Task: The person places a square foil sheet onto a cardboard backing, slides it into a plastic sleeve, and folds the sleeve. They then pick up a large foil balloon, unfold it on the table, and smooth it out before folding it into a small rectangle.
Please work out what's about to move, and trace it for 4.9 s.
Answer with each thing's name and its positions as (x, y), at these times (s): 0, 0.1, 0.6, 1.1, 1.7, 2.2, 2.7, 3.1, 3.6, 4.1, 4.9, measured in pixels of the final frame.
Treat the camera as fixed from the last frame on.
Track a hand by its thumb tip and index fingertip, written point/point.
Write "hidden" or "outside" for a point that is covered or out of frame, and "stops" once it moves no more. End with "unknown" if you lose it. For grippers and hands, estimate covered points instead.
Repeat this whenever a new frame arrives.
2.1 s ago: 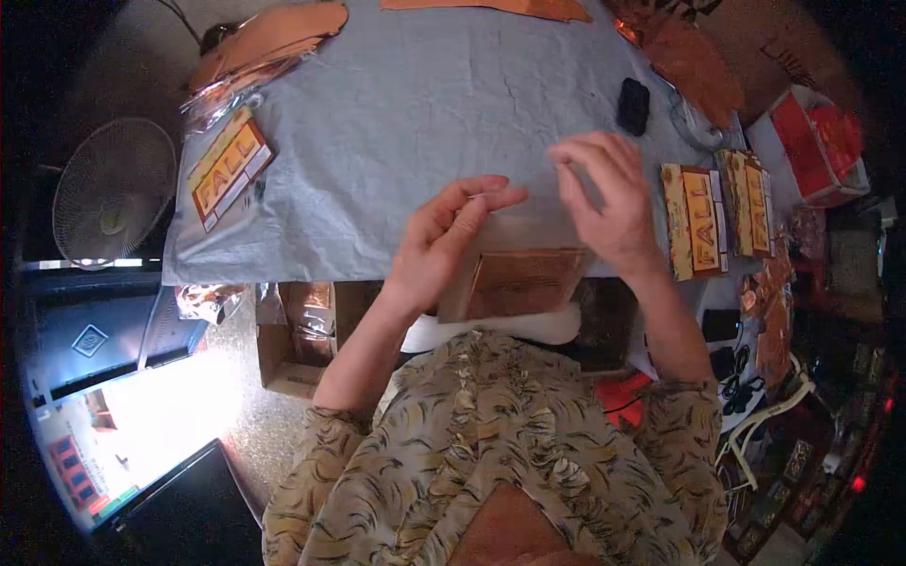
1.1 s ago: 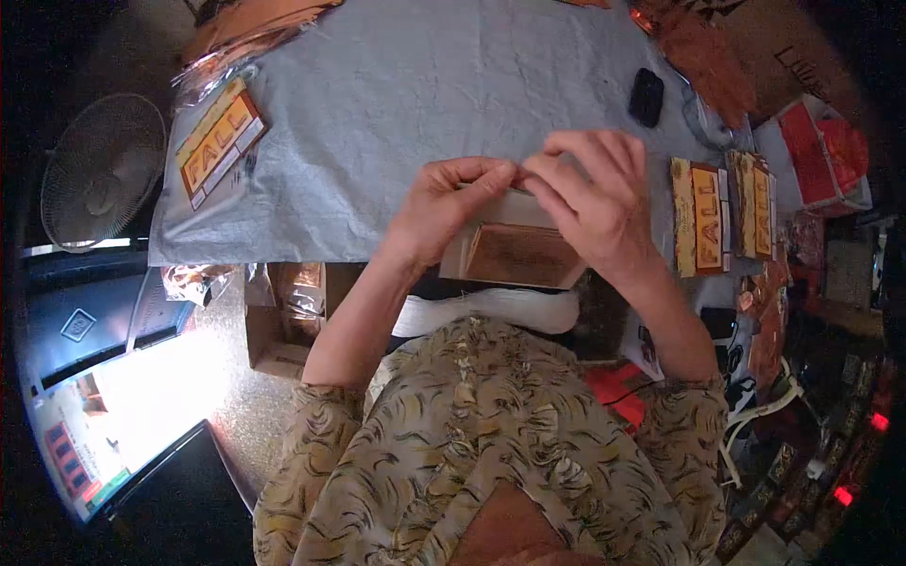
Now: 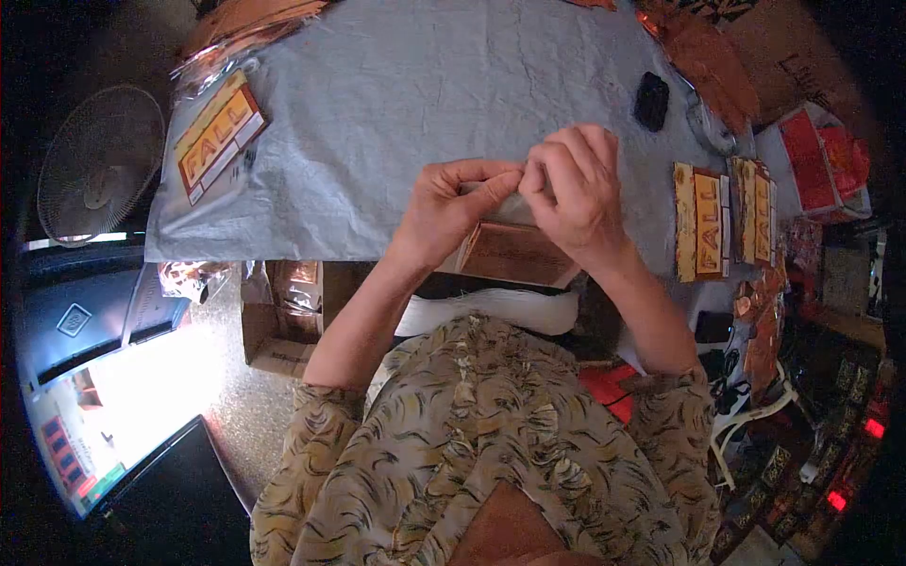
clear plastic sleeve with folded copper foil: (515, 248) (517, 247) (464, 203) (459, 181) stops
left hand: (511, 181)/(521, 179) (508, 183)/(520, 182) (418, 114)/(426, 110) (374, 110)/(359, 86) (362, 123)/(352, 107) (367, 134)/(358, 109) (366, 133)/(360, 112) (366, 132)/(358, 111) (376, 130)/(366, 110) (368, 129)/(359, 108) (432, 184)/(436, 131)
right hand: (542, 161)/(543, 158) (566, 136)/(569, 133) (693, 239)/(686, 236) (602, 298)/(601, 301) (610, 290)/(613, 290) (614, 291)/(620, 290) (634, 274)/(644, 274) (641, 269)/(655, 269) (594, 281)/(614, 273) (629, 289)/(623, 283) (475, 191)/(472, 136)

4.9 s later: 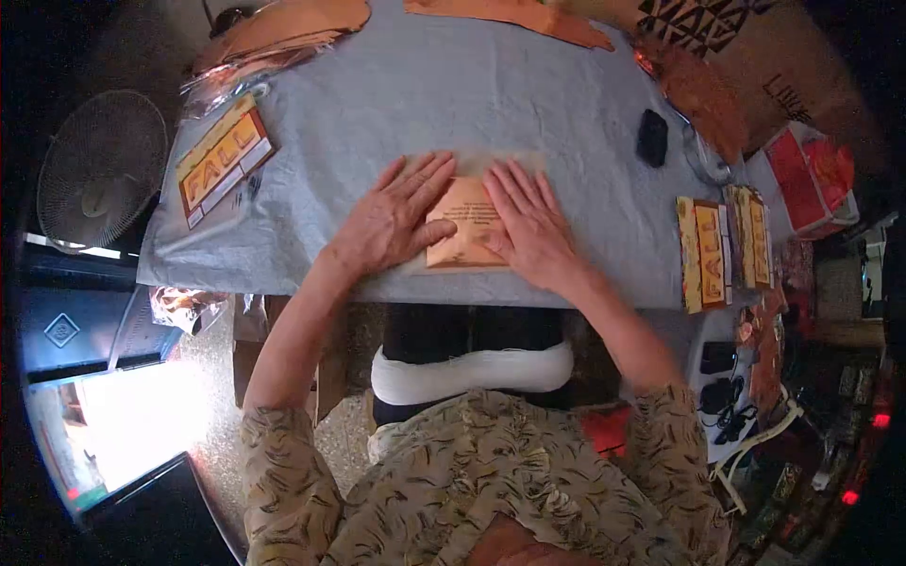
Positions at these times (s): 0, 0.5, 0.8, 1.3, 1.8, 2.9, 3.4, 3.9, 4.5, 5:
clear plastic sleeve with folded copper foil: (471, 219) (479, 217) (479, 217) (482, 218) (472, 220) (488, 222) (385, 306) (272, 398) (291, 365) hidden
left hand: (448, 221)/(452, 166) (426, 144)/(425, 121) (426, 154)/(424, 138) (418, 165)/(429, 156) (409, 187)/(429, 162) (496, 165)/(468, 150) (254, 345)/(265, 336) (263, 422)/(269, 421) (291, 408)/(307, 397) (348, 340)/(347, 330)
right hand: (490, 230)/(488, 173) (532, 160)/(535, 110) (533, 161)/(528, 113) (538, 159)/(534, 151) (443, 201)/(449, 149) (541, 161)/(555, 135) (421, 186)/(405, 182) (421, 316)/(416, 313) (484, 374)/(475, 361) (595, 299)/(591, 281)

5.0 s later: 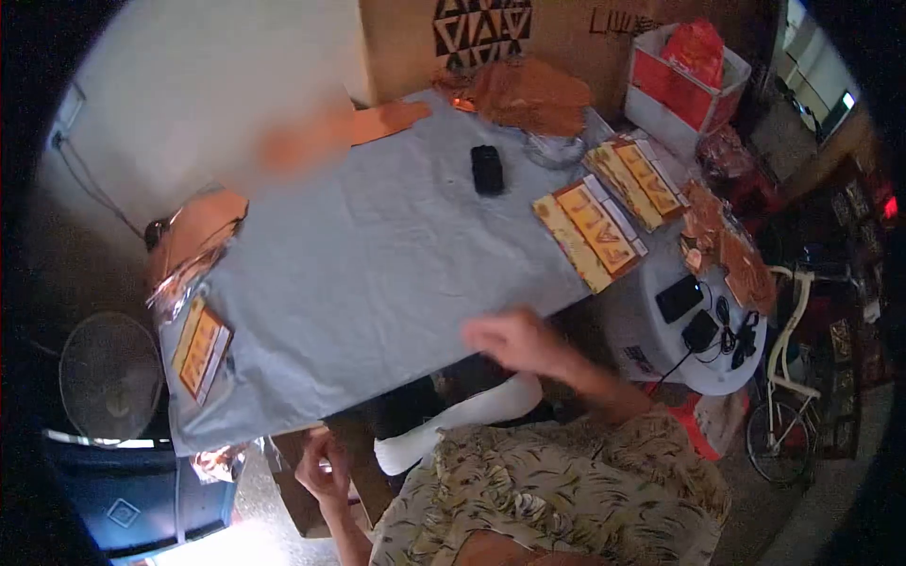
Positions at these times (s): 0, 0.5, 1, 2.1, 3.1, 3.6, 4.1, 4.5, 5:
copper foil letter A balloon: hidden hidden hidden (530, 72) (499, 39) (465, 20) (291, 130) (306, 253) (291, 303)
left hand: (329, 443)/(326, 436) (444, 272)/(452, 263) (524, 99)/(524, 89) (507, 66)/(505, 69) (451, 33)/(449, 38) (425, 8)/(427, 19) (283, 165)/(285, 161) (327, 324)/(329, 300) (293, 381)/(283, 355)
right hand: (473, 340)/(466, 327) (565, 128)/(556, 117) (563, 111)/(568, 106) (548, 97)/(562, 103) (497, 109)/(506, 80) (501, 107)/(509, 73) (501, 106)/(503, 81) (372, 220)/(343, 199) (377, 278)/(363, 251)

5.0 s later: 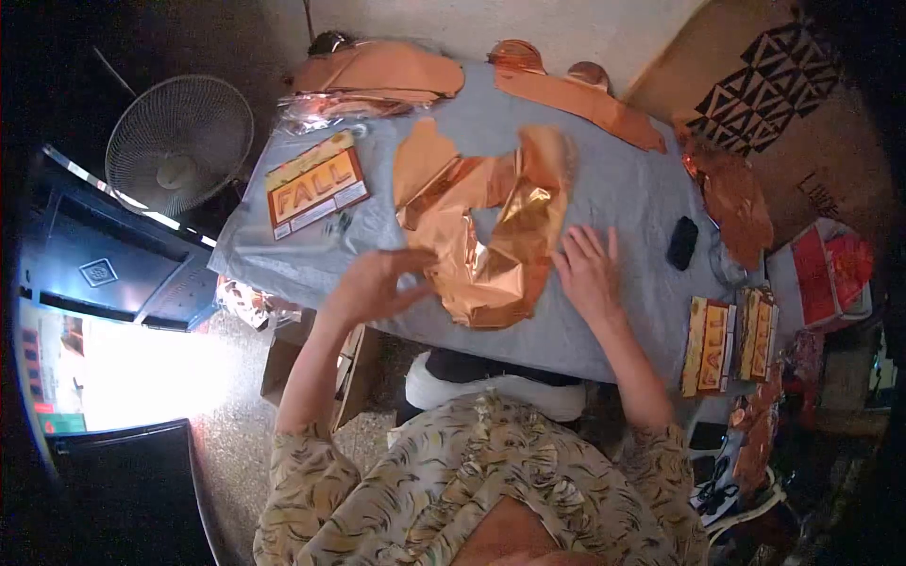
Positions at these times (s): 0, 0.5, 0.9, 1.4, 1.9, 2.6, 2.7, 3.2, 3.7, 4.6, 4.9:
copper foil letter A balloon: (478, 226) (504, 242) (508, 219) stops
copper foil letter L balloon: hidden hidden hidden hidden hidden hidden hidden (397, 43) (378, 36) outside (561, 45)
left hand: (427, 298)/(432, 266) (449, 213)/(458, 181) (411, 81)/(411, 75) (410, 84)/(407, 81) (419, 94)/(429, 82) (419, 63)/(415, 64) (417, 58)/(412, 58) (431, 55)/(423, 46) (397, 61)/(386, 60) (383, 64)/(366, 52) (372, 51)/(359, 41)
right hand: (557, 260)/(563, 229) (565, 258)/(575, 221) (569, 254)/(583, 218) (517, 141)/(517, 102) (443, 66)/(442, 60) (449, 61)/(445, 57) (449, 59)/(446, 54) (434, 63)/(436, 59) (443, 23)/(449, 29) outside (689, 68)/(678, 51)

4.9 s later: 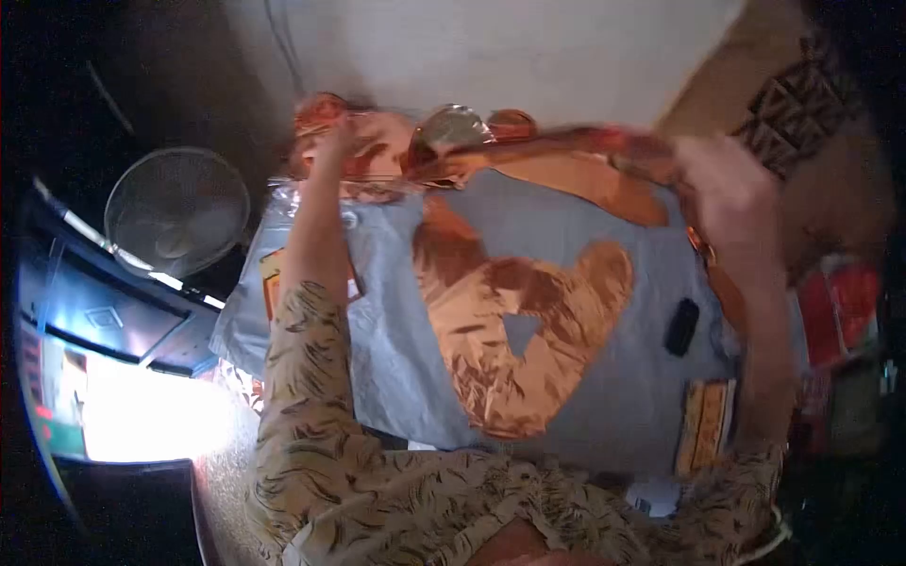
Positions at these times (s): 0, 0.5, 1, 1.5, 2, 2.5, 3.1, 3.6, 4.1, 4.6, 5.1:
copper foil letter L balloon: (552, 149) (517, 301) (523, 354) (519, 336) (531, 326) (533, 318) (534, 330) (542, 339) (534, 338) (535, 342) (532, 351)
left hand: (363, 124)/(351, 111) (432, 228)/(439, 215) (493, 286)/(474, 259) (513, 263)/(486, 239) (531, 233)/(535, 233) (533, 241)/(541, 244) (472, 245)/(468, 221) (475, 307)/(461, 271) (499, 262)/(485, 248) (511, 239)/(497, 238) (521, 253)/(517, 249)
right hand: (699, 171)/(688, 149) (578, 415)/(581, 402) (531, 418)/(563, 371) (527, 395)/(561, 354) (543, 358)/(581, 315) (551, 327)/(561, 307) (536, 377)/(535, 382) (551, 362)/(543, 355) (555, 363)/(548, 357) (562, 406)/(559, 404) (554, 409)/(552, 406)

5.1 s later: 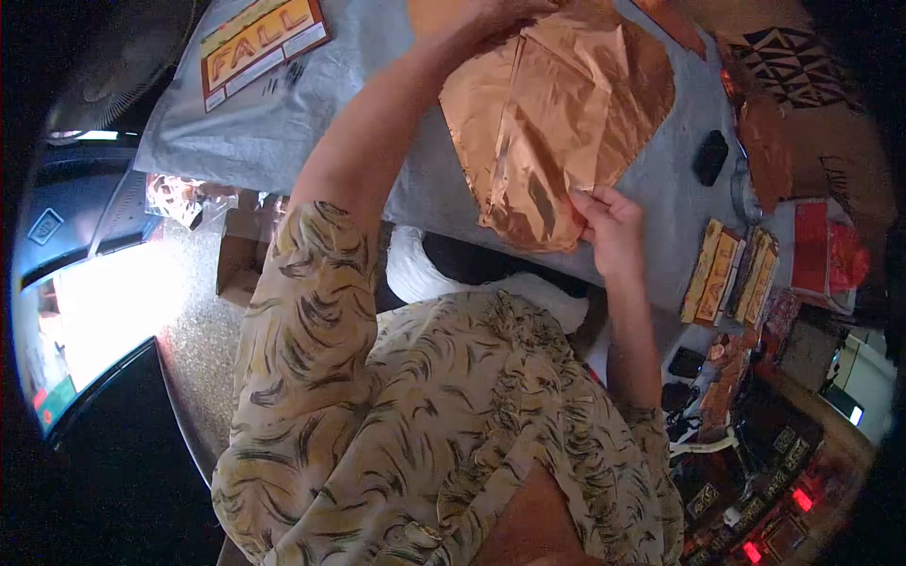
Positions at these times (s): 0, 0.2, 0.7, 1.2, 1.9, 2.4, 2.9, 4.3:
copper foil letter L balloon: (555, 116) (555, 118) (553, 120) (555, 113) (554, 104) (555, 101) (552, 102) (561, 99)
left hand: (555, 5)/outside outside (553, 7)/outside (556, 7)/outside outside outside outside (517, 34)/(509, 1)
right hand: (577, 194)/(572, 191) (575, 194)/(570, 194) (570, 197)/(571, 193) (561, 138)/(582, 90) (531, 148)/(539, 93) (531, 147)/(540, 92) (528, 147)/(539, 92) (526, 141)/(542, 87)

